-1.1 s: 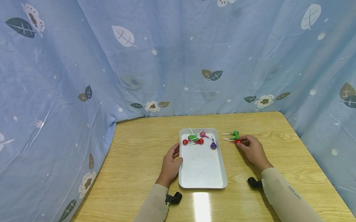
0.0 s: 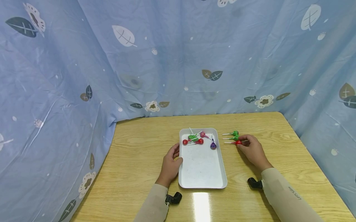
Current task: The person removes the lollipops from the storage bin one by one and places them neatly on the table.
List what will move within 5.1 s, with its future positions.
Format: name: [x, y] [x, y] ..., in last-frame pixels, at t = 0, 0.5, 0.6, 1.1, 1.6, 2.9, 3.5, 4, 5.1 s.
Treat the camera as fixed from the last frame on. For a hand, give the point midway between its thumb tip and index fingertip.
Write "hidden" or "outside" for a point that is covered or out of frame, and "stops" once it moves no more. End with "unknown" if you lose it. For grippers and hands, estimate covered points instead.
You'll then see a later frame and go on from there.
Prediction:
right hand: [240, 142] [241, 141] [241, 140] [237, 138] [228, 137] [204, 140] [197, 142] [189, 145] [186, 151]

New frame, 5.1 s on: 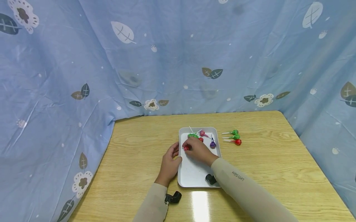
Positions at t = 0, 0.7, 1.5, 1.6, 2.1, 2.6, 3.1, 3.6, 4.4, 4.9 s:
red lollipop: [186, 148] [188, 143] [195, 138] [196, 138] [202, 135] [205, 134] [209, 134] [211, 135] [219, 137] [226, 140]
right hand: [185, 150] [186, 143] [191, 140] [193, 139] [200, 135] [204, 136] [209, 135] [212, 135] [221, 137] [228, 140]

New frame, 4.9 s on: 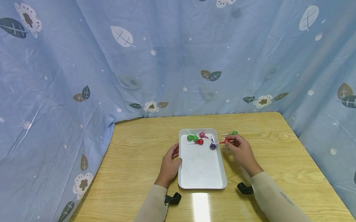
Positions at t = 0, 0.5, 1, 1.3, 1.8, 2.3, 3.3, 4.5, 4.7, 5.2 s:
red lollipop: [225, 141] [232, 144] [235, 145] [236, 146] stops
right hand: [227, 141] [234, 143] [241, 145] [241, 146] [240, 147] [241, 147] [242, 147] [238, 140] [235, 140] [226, 139]

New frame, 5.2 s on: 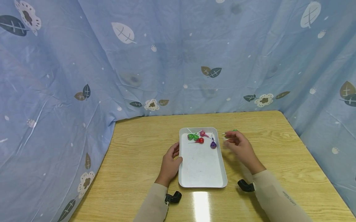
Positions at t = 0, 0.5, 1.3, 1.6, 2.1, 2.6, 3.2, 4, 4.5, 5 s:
right hand: [227, 138] [219, 138] [207, 137] [203, 137] [200, 137] [199, 137] [199, 142] [197, 141] [197, 140] [198, 138]

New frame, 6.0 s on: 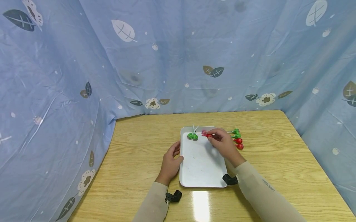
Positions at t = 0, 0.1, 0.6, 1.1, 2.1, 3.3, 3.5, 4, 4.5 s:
red lollipop: [208, 136] [209, 136] [216, 135] [220, 137] [232, 141] [241, 150] stops
right hand: [209, 136] [210, 136] [217, 136] [222, 138] [235, 142] [245, 150] stops

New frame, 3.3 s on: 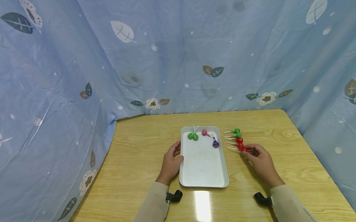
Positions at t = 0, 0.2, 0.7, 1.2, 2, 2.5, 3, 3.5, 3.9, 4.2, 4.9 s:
right hand: [246, 149] [245, 150] [245, 151] [245, 151] [246, 150] [248, 146] [247, 144] [237, 142] [228, 142] [221, 142] [211, 141]

